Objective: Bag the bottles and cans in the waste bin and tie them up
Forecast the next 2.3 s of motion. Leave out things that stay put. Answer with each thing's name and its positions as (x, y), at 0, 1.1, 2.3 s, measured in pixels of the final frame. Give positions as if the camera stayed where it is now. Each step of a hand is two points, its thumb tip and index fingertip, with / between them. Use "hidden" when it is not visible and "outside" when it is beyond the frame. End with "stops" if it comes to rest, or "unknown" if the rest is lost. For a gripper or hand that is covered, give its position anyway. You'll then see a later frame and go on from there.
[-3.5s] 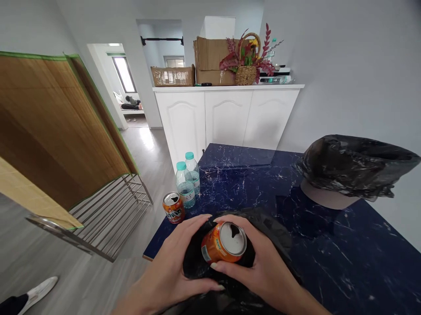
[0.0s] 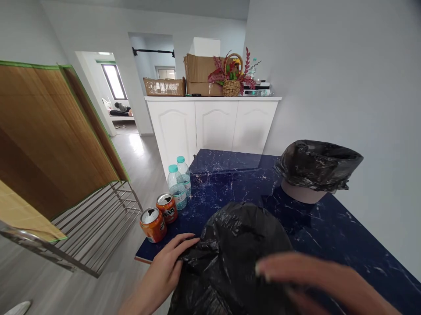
black plastic trash bag: (234, 258) (246, 246) (246, 240)
left hand: (175, 260)/(200, 243) (225, 225)/(217, 206) (229, 207)/(230, 196)
right hand: (281, 265)/(264, 243) (273, 229)/(272, 211) (266, 230)/(263, 212)

